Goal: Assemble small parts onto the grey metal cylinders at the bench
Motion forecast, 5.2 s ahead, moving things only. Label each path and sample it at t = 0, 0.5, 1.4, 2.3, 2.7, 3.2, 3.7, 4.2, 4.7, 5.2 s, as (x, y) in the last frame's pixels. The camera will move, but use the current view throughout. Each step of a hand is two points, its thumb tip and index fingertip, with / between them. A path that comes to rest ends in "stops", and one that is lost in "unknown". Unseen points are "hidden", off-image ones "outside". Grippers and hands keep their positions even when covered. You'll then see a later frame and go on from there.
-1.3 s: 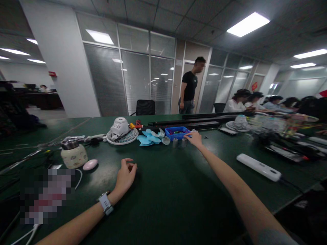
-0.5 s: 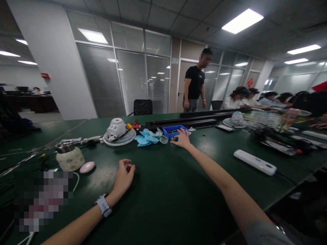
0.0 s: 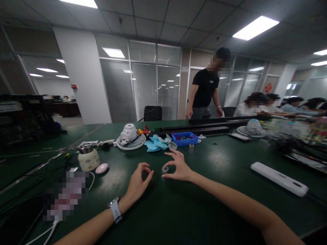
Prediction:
grey metal cylinder: (165, 171) (165, 172) (179, 151) (183, 149) stops
grey metal cylinder: (192, 148) (192, 148) (192, 148) (192, 148) (192, 148) (192, 148) (192, 148) (192, 148) (192, 149) (171, 170)
left hand: (152, 171)/(149, 166) (166, 170)/(162, 158) (150, 174)/(146, 166) (145, 170)/(142, 167) (146, 171)/(143, 167) (146, 171)/(142, 167) (146, 171)/(143, 167) stops
right hand: (164, 178)/(164, 169) (163, 179)/(164, 170) (178, 149)/(181, 146) (154, 181)/(151, 174) (152, 183)/(148, 174) (177, 141)/(178, 141) (183, 141)/(185, 142) (182, 142)/(184, 143) (189, 146)/(192, 143) (172, 169)/(172, 163)

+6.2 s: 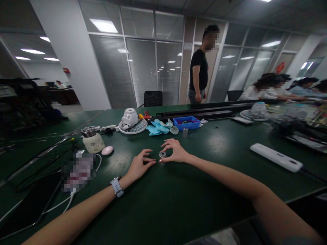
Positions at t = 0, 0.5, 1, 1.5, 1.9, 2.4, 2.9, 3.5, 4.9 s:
grey metal cylinder: (185, 133) (185, 133) (185, 133) (185, 133) (185, 133) (185, 133) (185, 133) (185, 133) (162, 156)
grey metal cylinder: (162, 157) (191, 131) (190, 134) stops
tiny metal part: hidden (154, 161) (154, 161) (154, 161) (156, 157) (189, 129) (189, 128) hidden hidden
left hand: (155, 162)/(153, 151) (150, 153)/(149, 162) (145, 153)/(150, 157) (145, 151)/(146, 159) (145, 151)/(147, 156) (145, 151)/(146, 154) (146, 151)/(146, 154) (146, 152)/(146, 154) (156, 151)/(152, 144)
right hand: (161, 163)/(162, 155) (190, 127)/(194, 125) (188, 132)/(192, 130) (169, 147)/(166, 142) (159, 156)/(158, 153) (189, 128)/(189, 128) (190, 128)/(189, 128) (187, 129)/(189, 126) (161, 161)/(165, 155)

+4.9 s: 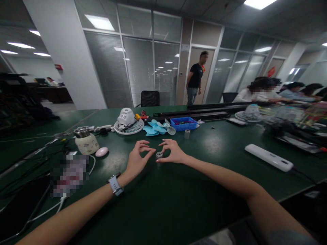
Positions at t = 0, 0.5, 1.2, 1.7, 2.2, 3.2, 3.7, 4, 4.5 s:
grey metal cylinder: (159, 157) (169, 145) (178, 134) stops
tiny metal part: hidden hidden (148, 164) (145, 163) (155, 154) hidden hidden hidden hidden
left hand: (154, 152)/(149, 145) (148, 160)/(147, 153) (138, 156)/(141, 162) (138, 157)/(139, 165) stops
right hand: (159, 163)/(163, 156) (169, 143)/(173, 141) (172, 133)/(175, 129) (147, 164)/(146, 161) (157, 151)/(157, 150) (179, 127)/(179, 128) (179, 128)/(181, 128) (178, 133)/(181, 128) (182, 135)/(185, 129)

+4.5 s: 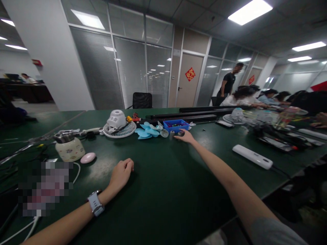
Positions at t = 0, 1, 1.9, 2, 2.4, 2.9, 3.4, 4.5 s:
grey metal cylinder: (180, 135) (151, 159) (160, 151) (172, 139) (181, 136) stops
left hand: (131, 163)/(132, 171) (150, 155)/(149, 147) (143, 166)/(139, 159) (142, 165)/(139, 158) (137, 161)/(136, 158) stops
right hand: (174, 137)/(178, 131) (148, 167)/(146, 160) (157, 155)/(157, 146) (167, 143)/(168, 137) (178, 137)/(180, 134) (142, 172)/(140, 166) (175, 128)/(176, 128) (177, 129)/(179, 130)

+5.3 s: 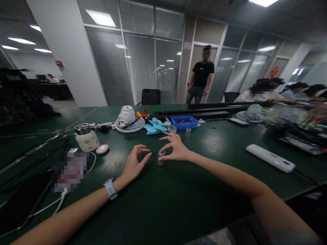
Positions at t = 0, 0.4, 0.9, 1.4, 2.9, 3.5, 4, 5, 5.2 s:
grey metal cylinder: (161, 159) (160, 159) (159, 159) (179, 131) stops
grey metal cylinder: (188, 133) (188, 133) (188, 133) hidden hidden (187, 132) (177, 143) (153, 156) (153, 156)
left hand: (150, 154)/(146, 147) (162, 153)/(157, 146) (150, 160)/(148, 155) (144, 153)/(144, 151) (136, 153)/(140, 155) (136, 153)/(141, 155) (140, 153)/(144, 153) (149, 150)/(146, 146) (149, 150)/(146, 146)
right hand: (161, 159)/(161, 152) (158, 163)/(161, 156) (157, 164)/(160, 156) (176, 127)/(180, 126) (179, 125)/(180, 125) (185, 129)/(188, 124) (175, 145)/(176, 139) (152, 164)/(151, 155) (152, 163)/(152, 155)

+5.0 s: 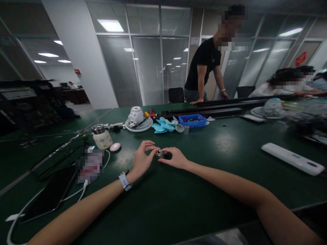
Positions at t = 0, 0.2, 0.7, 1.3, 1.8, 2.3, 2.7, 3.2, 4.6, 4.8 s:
grey metal cylinder: (160, 154) (160, 154) (161, 154) (195, 131) stops
left hand: (156, 149)/(153, 144) (156, 148)/(153, 144) (152, 154)/(151, 148) (150, 151)/(149, 147) (143, 148)/(143, 145) (144, 148)/(142, 145) (145, 148)/(143, 145) stops
right hand: (159, 162)/(159, 153) (159, 161)/(159, 153) (159, 161)/(159, 153) (193, 131)/(196, 128) (179, 140)/(179, 133) (163, 150)/(158, 150) (197, 122)/(195, 119) (193, 124)/(194, 122) (191, 129)/(192, 125) (187, 130)/(190, 123)

